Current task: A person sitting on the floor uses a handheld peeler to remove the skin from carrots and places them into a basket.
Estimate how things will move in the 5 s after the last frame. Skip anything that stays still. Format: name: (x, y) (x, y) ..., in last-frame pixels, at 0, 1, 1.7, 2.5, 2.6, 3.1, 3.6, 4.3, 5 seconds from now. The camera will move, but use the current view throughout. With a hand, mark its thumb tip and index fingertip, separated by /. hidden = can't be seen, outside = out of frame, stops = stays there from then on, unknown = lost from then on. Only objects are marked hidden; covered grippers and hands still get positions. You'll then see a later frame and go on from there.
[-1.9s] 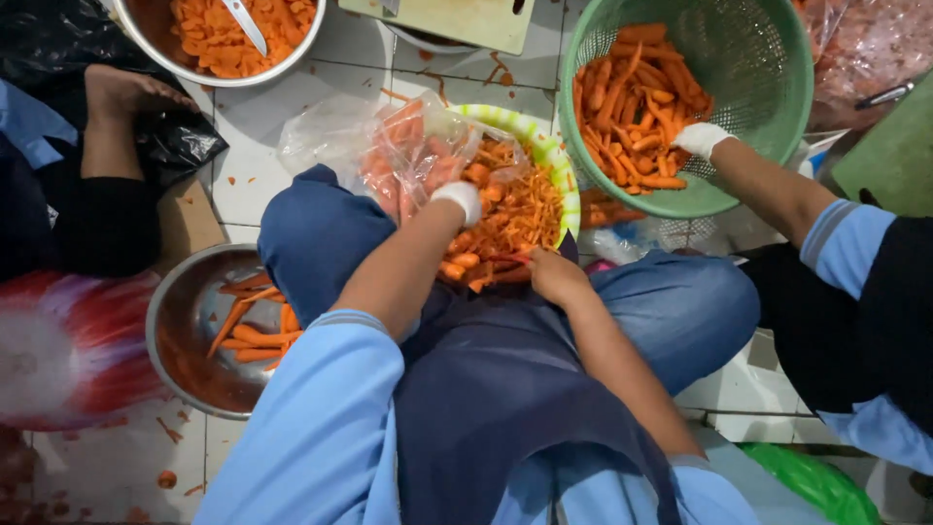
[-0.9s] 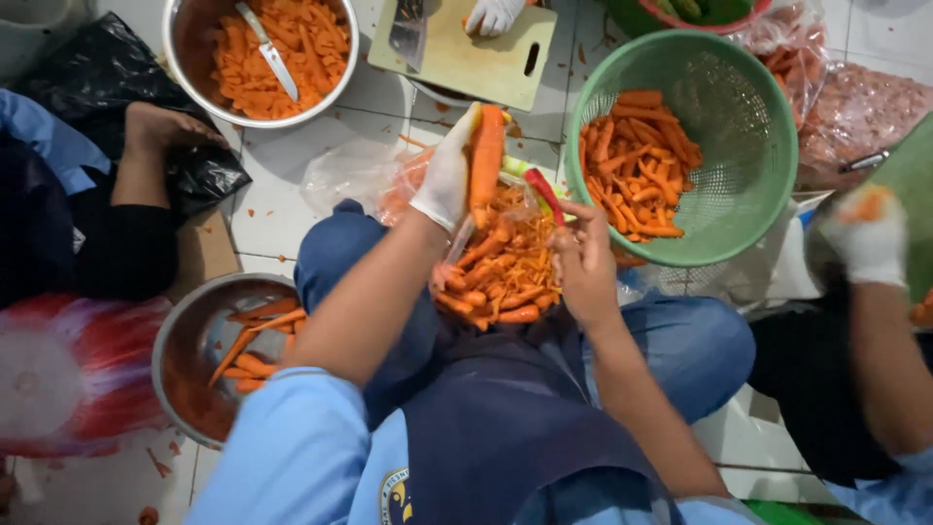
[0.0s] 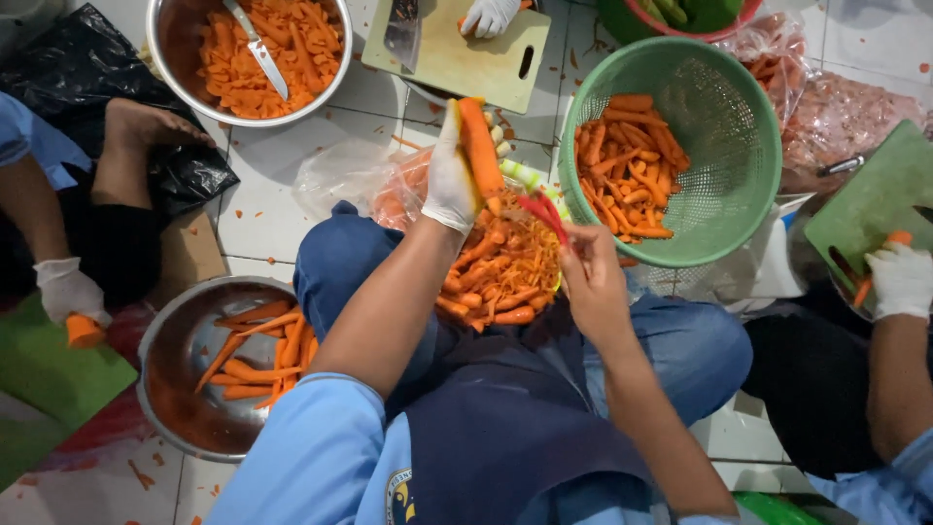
red peeler: (545, 216) (506, 162) (516, 160) (500, 157) (503, 186) (522, 181) (509, 254) (508, 264) (500, 210)
thick carrot: (480, 152) (483, 155) (486, 157) (477, 156) (471, 154) (478, 152) (463, 146) stops
left hand: (449, 101)/(481, 101) (463, 112)/(491, 102) (463, 109)/(491, 98) (454, 108)/(480, 100) (447, 110)/(474, 103) (457, 96)/(488, 110) (425, 98)/(454, 88) (425, 92)/(451, 78) (426, 99)/(449, 96)
right hand: (565, 248)/(562, 234) (517, 188)/(515, 173) (513, 193)/(521, 174) (501, 187)/(506, 172) (507, 214)/(512, 195) (530, 207)/(536, 197) (524, 274)/(523, 266) (522, 283)/(521, 273) (510, 239)/(509, 222)

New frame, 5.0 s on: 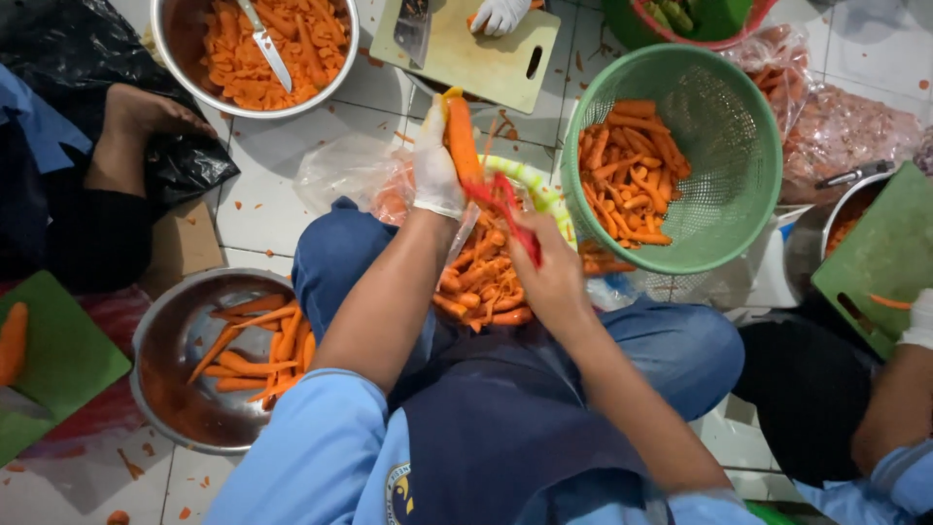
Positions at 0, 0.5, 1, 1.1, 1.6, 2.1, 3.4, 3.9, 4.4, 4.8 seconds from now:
red peeler: (506, 211) (530, 152) (522, 249) (542, 214) (508, 230) (512, 161) (537, 222) (517, 214) (543, 240) (502, 279)
thick carrot: (464, 146) (483, 156) (467, 146) (475, 151) (466, 149) (488, 164) (496, 208) (484, 185) (471, 175) (439, 168)
left hand: (435, 97)/(457, 95) (461, 102)/(487, 92) (436, 102)/(474, 98) (443, 101)/(482, 92) (436, 101)/(462, 97) (463, 109)/(490, 103) (504, 186)/(506, 158) (480, 157)/(491, 136) (443, 140)/(481, 126) (406, 141)/(435, 124)
right hand: (514, 241)/(514, 224) (531, 187)/(537, 172) (540, 275)/(537, 266) (558, 243)/(560, 235) (518, 256)/(517, 247) (517, 195)/(518, 186) (521, 237)/(517, 237) (515, 246)/(517, 218) (553, 265)/(557, 246) (510, 301)/(511, 281)

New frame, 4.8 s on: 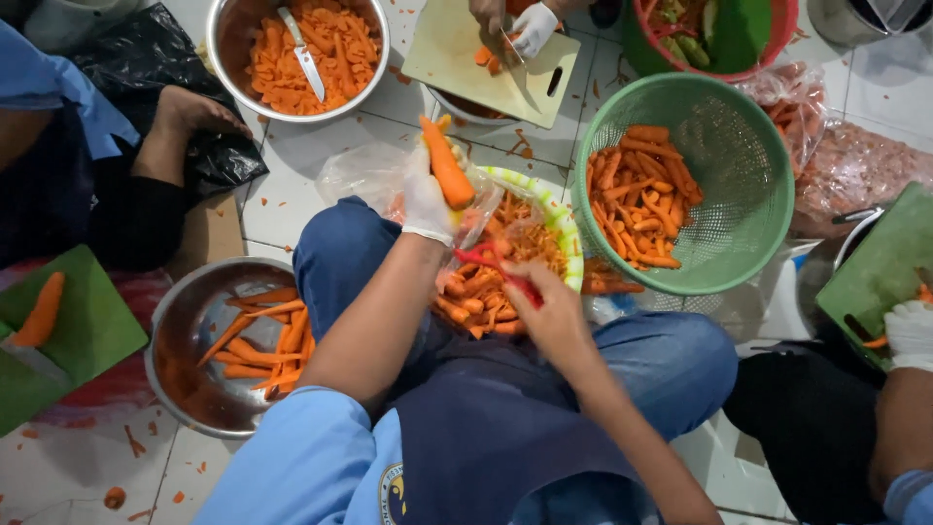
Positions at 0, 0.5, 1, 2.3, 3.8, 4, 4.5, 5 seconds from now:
red peeler: (496, 267) (506, 230) (517, 223) (515, 202) (512, 260) (539, 265) (573, 243) (547, 273)
thick carrot: (446, 163) (467, 167) (471, 172) (490, 171) (473, 167) (497, 168) (533, 219) (510, 196)
left hand: (417, 135)/(445, 122) (447, 139)/(468, 125) (448, 140)/(470, 125) (471, 134)/(495, 123) (448, 130)/(474, 122) (483, 134)/(501, 134) (531, 182)/(548, 188) (498, 160)/(513, 157)
right hand: (502, 288)/(504, 269) (511, 259)/(514, 243) (518, 253)/(523, 241) (519, 229)/(523, 211) (520, 287)/(521, 271) (545, 288)/(549, 270) (571, 269)/(582, 252) (548, 294)/(554, 279)

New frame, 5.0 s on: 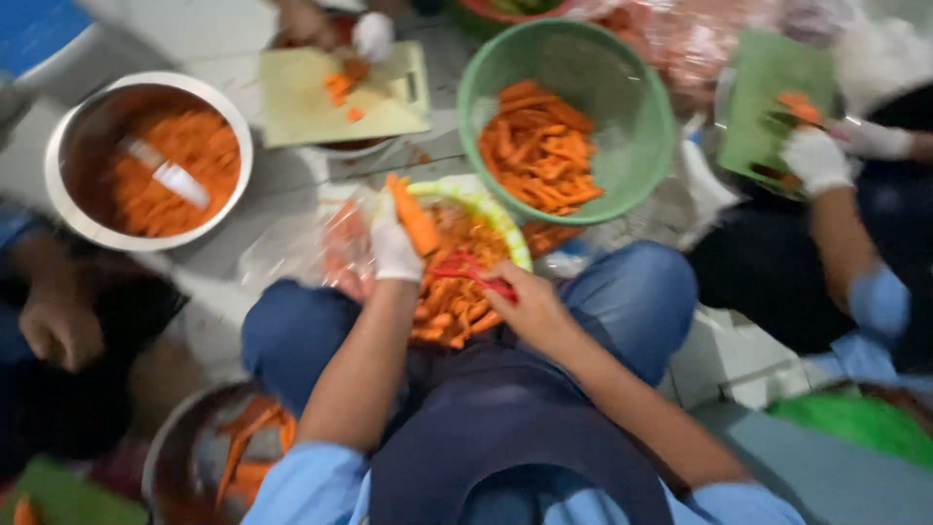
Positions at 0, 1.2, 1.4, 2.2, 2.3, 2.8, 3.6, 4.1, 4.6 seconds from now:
red peeler: (474, 274) (430, 250) (446, 283) (432, 243) (422, 243) (437, 239) (481, 282) stops
thick carrot: (414, 216) (390, 199) (373, 203) (382, 203) (386, 203) (387, 205) (551, 153) stops
left hand: (388, 189)/(401, 179) (337, 180)/(361, 178) (313, 189)/(338, 173) (324, 180)/(363, 179) (334, 181)/(364, 179) (338, 185)/(359, 166) (468, 168)/(467, 180) (415, 293)/(410, 286) (422, 295)/(414, 284)
right hand: (483, 292)/(483, 276) (448, 276)/(444, 259) (463, 302)/(459, 287) (450, 266)/(448, 247) (439, 267)/(434, 248) (457, 260)/(451, 242) (498, 294)/(497, 285) stops

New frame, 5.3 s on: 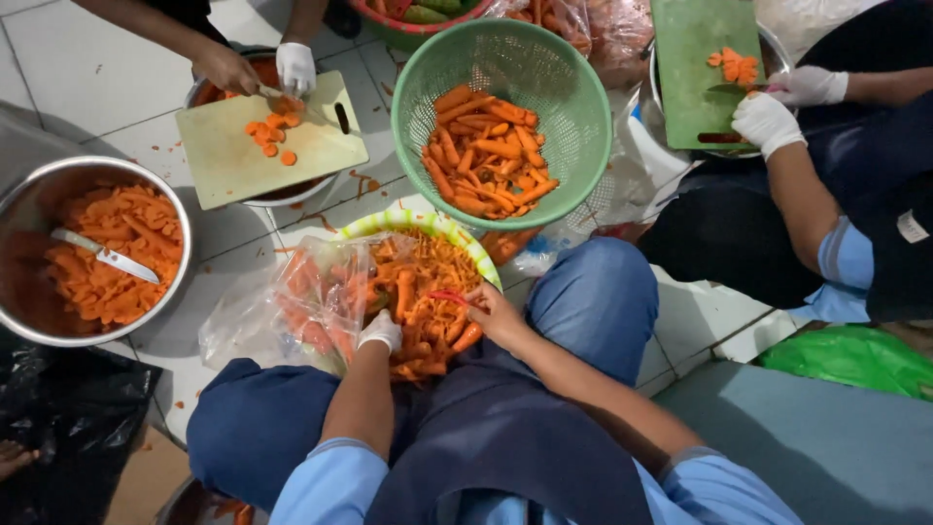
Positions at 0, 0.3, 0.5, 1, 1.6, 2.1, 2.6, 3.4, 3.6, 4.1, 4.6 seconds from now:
red peeler: (453, 299) (451, 300) (447, 295) (458, 293) (424, 282) (381, 292) (417, 337) (391, 344) (337, 314) (393, 338) (327, 310)
long thin carrot: (404, 293) (404, 288) (411, 281) (426, 320) (379, 294) (333, 268) (285, 285) (284, 292) (296, 288) (278, 295) (297, 294)
left hand: (394, 331)/(381, 321) (404, 318)/(390, 316) (405, 297)/(392, 269) (418, 325)/(406, 318) (355, 275)/(359, 269) (294, 248)/(317, 245) (235, 275)/(264, 258) (232, 284)/(265, 266) (250, 278)/(281, 268) (222, 285)/(243, 276) (244, 279)/(271, 270)
right hand: (467, 307)/(465, 294) (463, 309)/(461, 296) (461, 304)/(460, 292) (458, 304)/(463, 299) (438, 298)/(436, 289) (403, 312)/(392, 285) (435, 348)/(435, 341) (419, 354)/(418, 347) (362, 332)/(360, 326) (421, 352)/(415, 339) (355, 331)/(348, 317)

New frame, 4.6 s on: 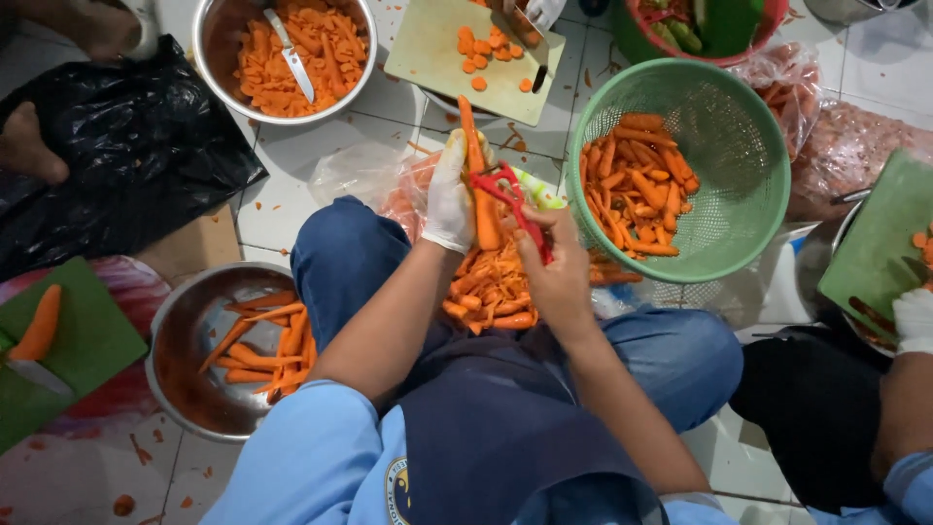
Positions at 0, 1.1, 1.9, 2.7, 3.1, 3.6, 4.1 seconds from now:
red peeler: (512, 201) (524, 260) (517, 244) (502, 217) (489, 240) (480, 209) (523, 248)
long thin carrot: (478, 175) (455, 166) (453, 171) (442, 170) (417, 160) (450, 162) (443, 173)
left hand: (458, 132)/(480, 141) (435, 124)/(450, 137) (418, 128)/(446, 131) (420, 128)/(425, 142) (377, 122)/(404, 128) (424, 124)/(447, 130) (424, 117)/(438, 150)
right hand: (520, 234)/(522, 219) (539, 288)/(542, 279) (533, 279)/(540, 262) (526, 255)/(525, 245) (500, 272)/(507, 261) (494, 241)/(500, 224) (530, 259)/(523, 244)

